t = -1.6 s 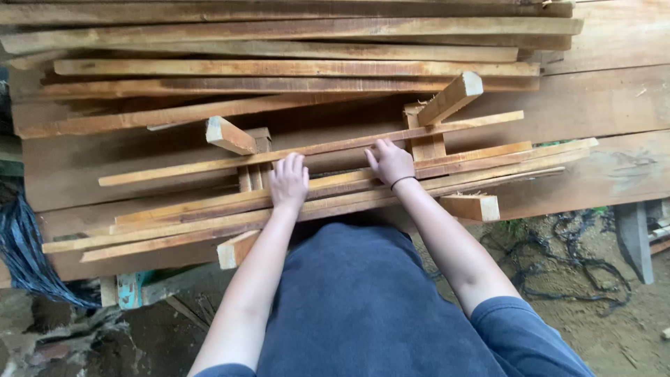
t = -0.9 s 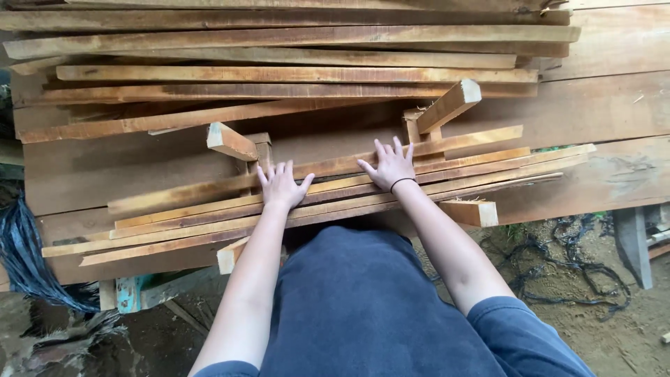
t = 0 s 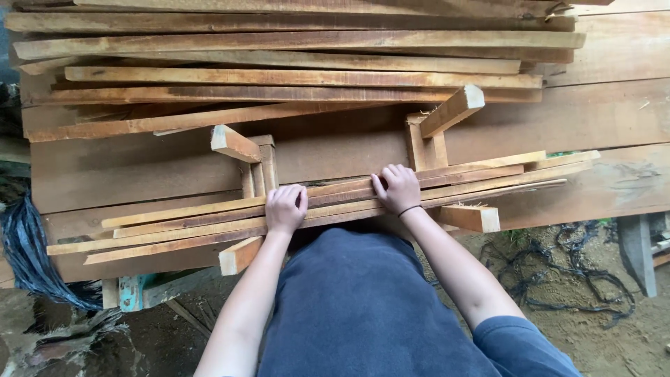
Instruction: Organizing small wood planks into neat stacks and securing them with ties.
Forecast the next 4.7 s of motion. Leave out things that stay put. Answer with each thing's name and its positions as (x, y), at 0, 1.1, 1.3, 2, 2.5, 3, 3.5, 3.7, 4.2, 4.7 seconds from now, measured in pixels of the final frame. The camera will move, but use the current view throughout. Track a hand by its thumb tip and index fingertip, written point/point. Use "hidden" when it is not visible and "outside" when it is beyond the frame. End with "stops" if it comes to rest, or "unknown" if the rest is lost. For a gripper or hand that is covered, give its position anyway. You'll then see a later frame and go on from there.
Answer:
thin yellow wood plank: (325, 191) (317, 148) (314, 155) (312, 148) stops
short reddish-brown wood plank: (320, 200) (314, 156) (311, 164) (309, 158) stops
long tan wood plank: (322, 212) (318, 167) (315, 174) (311, 170) stops
pointed orange wood plank: (325, 220) (321, 177) (318, 182) (321, 181) (320, 192) (328, 208) (328, 208) stops
left hand: (306, 190)/(305, 191) (294, 189)/(292, 151) (300, 204)/(294, 169) (303, 211)/(302, 183) (304, 217)/(296, 189) (309, 219)/(300, 206) (313, 221)/(303, 207) (310, 221)/(303, 212) (298, 193)/(295, 188) (301, 194)/(294, 183)
right hand: (373, 176)/(382, 178) (377, 178)/(365, 134) (376, 194)/(372, 157) (377, 200)/(379, 172) (376, 204)/(379, 178) (371, 207)/(383, 187) (368, 208)/(379, 194) (375, 204)/(381, 201) (375, 185)/(381, 187) (377, 185)/(385, 168)

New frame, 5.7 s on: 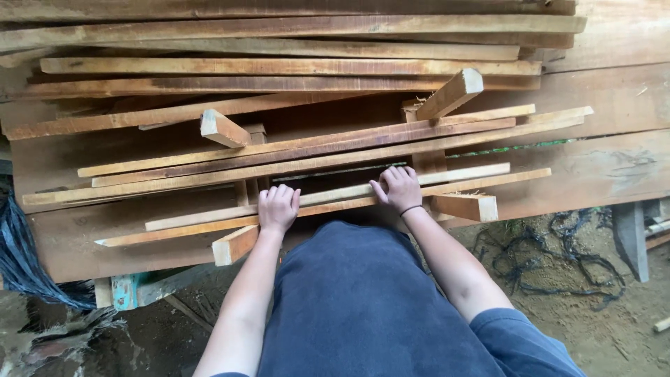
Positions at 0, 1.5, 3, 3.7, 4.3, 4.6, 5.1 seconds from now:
long tan wood plank: (307, 164) (307, 164) (307, 170) (312, 184) (318, 199) (318, 198) (318, 194)
short pale wood plank: (329, 196) (326, 199) (331, 210) stops
left hand: (301, 190)/(291, 200) (298, 192)/(295, 205) (309, 192)/(295, 167) (310, 191)/(300, 179) (309, 188)/(302, 198) stops
right hand: (372, 182)/(384, 181) (364, 184)/(378, 195) (373, 171)/(381, 152) (374, 173)/(378, 165) (369, 176)/(381, 184) stops

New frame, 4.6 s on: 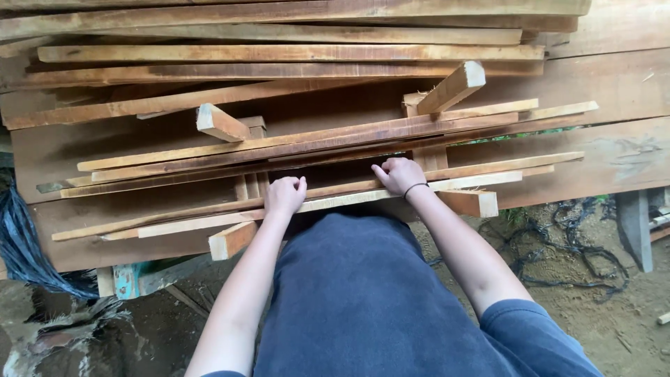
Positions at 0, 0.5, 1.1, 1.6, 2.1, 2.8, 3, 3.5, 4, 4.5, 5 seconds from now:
long orange-brown wood plank: (319, 158) (319, 158) (323, 162) (326, 177) (328, 180) (327, 191) (328, 194) (322, 194) stops
left hand: (304, 180)/(299, 193) (305, 180)/(299, 190) (307, 183)/(300, 167) (311, 180)/(295, 176) (303, 180)/(297, 182) (305, 190)/(303, 185) (302, 192)/(302, 196) (306, 188)/(301, 195) (309, 185)/(296, 187) (306, 180)/(299, 190) (307, 190)/(303, 197)
right hand: (373, 168)/(387, 177) (371, 171)/(382, 175) (375, 168)/(378, 156) (374, 169)/(385, 164) (379, 168)/(385, 166) (374, 188)/(378, 178) (371, 195)/(379, 181) (368, 194)/(372, 184) (363, 181)/(375, 175) (363, 183)/(375, 175) (366, 197)/(375, 187)

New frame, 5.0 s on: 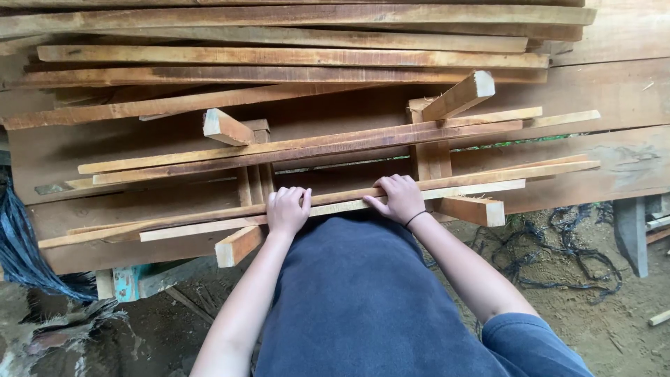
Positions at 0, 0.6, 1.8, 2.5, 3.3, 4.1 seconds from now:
short reddish-brown wood plank: (308, 151) (308, 151) (309, 151) (317, 160) (318, 155) (313, 134)
long tan wood plank: (319, 200) (323, 195) (321, 142) stops
left hand: (309, 190)/(304, 198) (312, 183)/(302, 196) (316, 174)/(309, 150) (313, 175)/(307, 156) (302, 165)/(301, 153) (307, 173)/(300, 137)
right hand: (368, 198)/(377, 187) (361, 194)/(377, 184) (376, 153)/(380, 140) (369, 162)/(378, 148) (376, 150)/(382, 134) (367, 164)/(371, 143)

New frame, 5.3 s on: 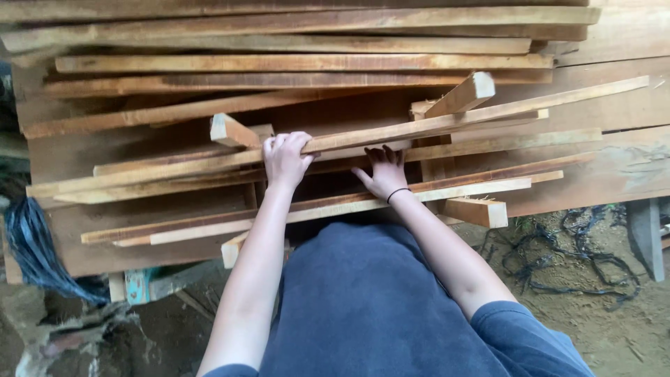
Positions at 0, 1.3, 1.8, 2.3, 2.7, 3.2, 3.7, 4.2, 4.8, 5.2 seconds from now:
long wood plank with grey tapered tip: (328, 167) (326, 176) (327, 186) (327, 190) (327, 190) (324, 187) (335, 187) (330, 191) (328, 200) (327, 202)
left hand: (316, 154)/(312, 139) (318, 184)/(307, 187) (322, 179)/(308, 191) (319, 185)/(309, 195) (318, 186)/(306, 194) (315, 177)/(306, 183) (316, 181)/(310, 189) (315, 182)/(311, 185) (315, 191)/(312, 188) (311, 195)/(308, 202)
right hand: (355, 169)/(366, 149) (363, 179)/(377, 182) (362, 179)/(378, 183) (361, 178)/(371, 185) (358, 183)/(370, 183) (357, 186)/(358, 176) (357, 179)/(367, 182) (359, 180)/(369, 180) (363, 193)/(370, 187) (362, 200)/(366, 192)

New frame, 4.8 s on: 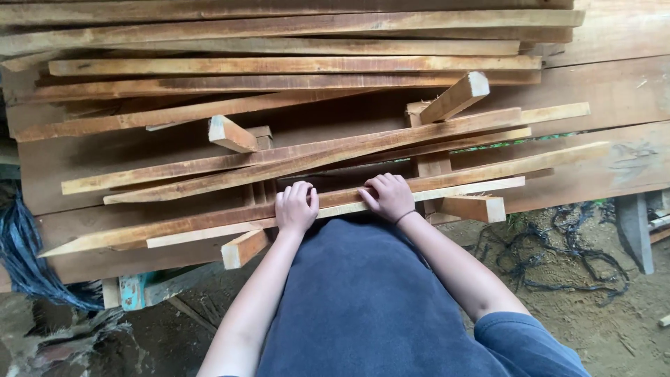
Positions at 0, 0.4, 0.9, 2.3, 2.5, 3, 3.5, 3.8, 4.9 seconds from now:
thin yellow wood plank: (317, 165) (317, 165) (317, 165) (317, 165) (317, 165) (317, 165) (317, 165) (317, 165) (327, 182)
short reddish-brown wood plank: (312, 159) (312, 159) (317, 152) (324, 187) (323, 188) (322, 184) (330, 189) stops
left hand: (313, 190)/(310, 188) (309, 194)/(306, 202) (310, 174)/(296, 149) (310, 184)/(298, 184) (310, 174)/(299, 188) stops
right hand: (361, 191)/(368, 185) (360, 198)/(364, 190) (362, 161)/(368, 134) (359, 179)/(374, 178) (361, 172)/(377, 182) (368, 176)/(377, 166) (372, 170)/(382, 180) (374, 168)/(382, 177) (369, 167)/(381, 167)

